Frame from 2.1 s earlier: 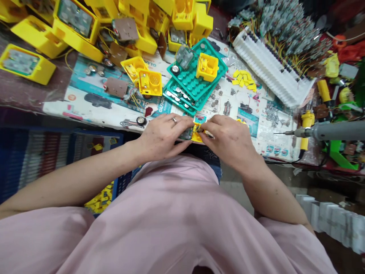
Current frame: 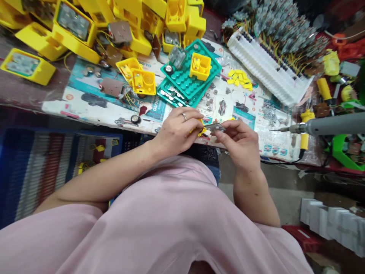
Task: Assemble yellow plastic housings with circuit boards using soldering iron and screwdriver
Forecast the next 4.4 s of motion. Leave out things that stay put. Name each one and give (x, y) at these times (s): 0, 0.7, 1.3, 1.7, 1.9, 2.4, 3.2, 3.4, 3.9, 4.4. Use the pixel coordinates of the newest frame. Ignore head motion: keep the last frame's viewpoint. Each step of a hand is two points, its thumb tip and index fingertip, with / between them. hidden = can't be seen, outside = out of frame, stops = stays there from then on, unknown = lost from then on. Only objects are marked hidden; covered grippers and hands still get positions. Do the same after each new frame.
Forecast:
small yellow plastic housing: (201, 129) (196, 127) (192, 129) (192, 130) (191, 130) (192, 130) (193, 129) (192, 129) (193, 129) (189, 130)
small circuit board with grey button pad: (214, 128) (204, 123) (196, 124) (195, 124) (192, 125) (192, 129) (193, 128) (192, 128) (193, 128) (189, 128)
left hand: (200, 128)/(202, 129) (188, 144)/(199, 134) (186, 140)/(197, 133) (183, 143)/(193, 139) (183, 141)/(194, 138) (182, 140)/(184, 136) (184, 139)/(195, 124) (184, 139)/(195, 124) (184, 139)/(194, 129) (184, 139)/(190, 130)
right hand: (213, 133)/(218, 128) (206, 123)/(207, 119) (198, 120)/(194, 116) (197, 120)/(194, 116) (195, 121)/(191, 117) (195, 123)/(189, 121) (198, 135)/(198, 135) (197, 134)/(196, 136) (191, 146)/(192, 139) (190, 136)/(186, 129)

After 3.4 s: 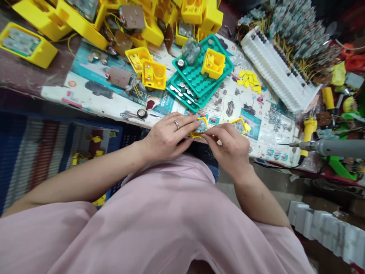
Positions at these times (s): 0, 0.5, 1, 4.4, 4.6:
small yellow plastic housing: (200, 128) (200, 128) (196, 128) (216, 129) (216, 129)
small circuit board with grey button pad: (200, 127) (200, 128) (196, 127) (216, 129) (217, 128)
grey electric screwdriver: (336, 148) (336, 148) (336, 148) outside outside
left hand: (190, 138)/(204, 124) (190, 138)/(202, 128) (190, 138)/(198, 129) (209, 136)/(218, 130) (207, 135)/(220, 130)
right hand: (205, 134)/(203, 135) (197, 146)/(198, 139) (198, 136)/(193, 128) (347, 188)/outside (347, 178)/outside

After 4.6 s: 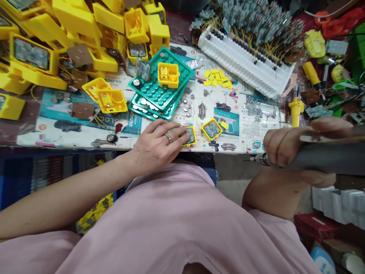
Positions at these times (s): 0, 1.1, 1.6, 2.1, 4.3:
grey electric screwdriver: (322, 158) outside (349, 21) hidden (247, 84)
left hand: (180, 145)/(191, 137) (182, 143)/(190, 135) (181, 143)/(189, 133) (182, 134)/(192, 123) (183, 144)/(187, 138)
right hand: (301, 174)/(321, 120) (313, 38)/(312, 18) (279, 36)/(292, 7) unknown

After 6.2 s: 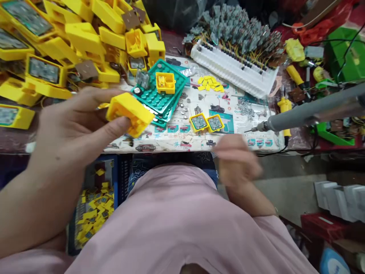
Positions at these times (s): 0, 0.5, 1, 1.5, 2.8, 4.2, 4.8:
small yellow plastic housing: (130, 114) (154, 133) (159, 136) (163, 139) (181, 142) (181, 144) (184, 143)
small round black speaker: hidden hidden hidden (182, 145) (179, 136) hidden hidden
left hand: (136, 126)/(127, 94) (160, 134)/(151, 123) (183, 156)/(182, 132) (159, 147)/(155, 124) (179, 148)/(178, 128) (179, 147)/(183, 116) (181, 148)/(184, 118)
right hand: (208, 141)/(197, 139) (189, 157)/(188, 142) (188, 152)/(177, 146) (189, 150)/(180, 142) (184, 136)/(182, 135) (187, 141)/(187, 140) (190, 136)/(184, 137)

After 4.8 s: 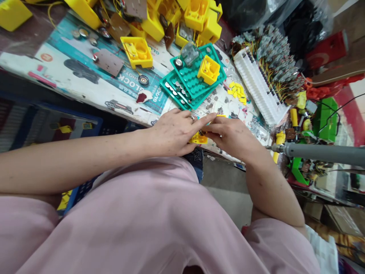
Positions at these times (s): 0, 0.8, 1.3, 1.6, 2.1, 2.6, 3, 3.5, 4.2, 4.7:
small yellow plastic housing: (199, 137) (199, 135) (197, 134) (195, 135) (197, 131) (199, 135) (193, 136) (191, 133) (193, 128) (189, 128)
small circuit board with grey button pad: hidden (182, 141) (183, 144) (180, 143) (187, 137) (205, 144) (211, 144) (207, 137) (209, 132) (199, 129)
small round black speaker: hidden (202, 133) (200, 131) (199, 132) (200, 130) (201, 131) (197, 133) (194, 132) (193, 130) hidden
left hand: (196, 140)/(212, 114) (177, 139)/(185, 128) (177, 138)/(180, 135) (177, 144)/(181, 132) (191, 134)/(190, 124) (201, 150)/(207, 120) (189, 140)/(218, 122) (193, 147)/(200, 115) (187, 135)/(196, 130) (182, 137)/(190, 135)
right hand: (208, 133)/(199, 131) (213, 136)/(208, 137) (193, 153)/(190, 146) (192, 141)/(193, 120) (181, 150)/(194, 140) (210, 148)/(207, 143) (208, 156)/(209, 144) (206, 142)/(208, 131) (209, 137)/(204, 129) (201, 122)/(199, 117)

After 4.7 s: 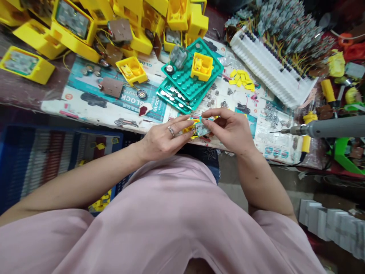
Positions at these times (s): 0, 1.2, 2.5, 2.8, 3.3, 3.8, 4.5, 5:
small circuit board with grey button pad: (201, 129) (194, 125) (190, 127) stops
left hand: (186, 140)/(194, 137) (186, 137)/(190, 135) (183, 136)/(187, 130) (184, 136)/(189, 129) (184, 136)/(190, 128) (185, 135)/(189, 127) (185, 138)/(193, 134) (185, 135)/(188, 134)
right hand: (202, 121)/(199, 116) (198, 130)/(191, 125) (194, 134)/(190, 129) (196, 134)/(192, 128) (198, 131)/(193, 129) (197, 132)/(196, 131) (196, 134)/(194, 127) (198, 135)/(197, 135)

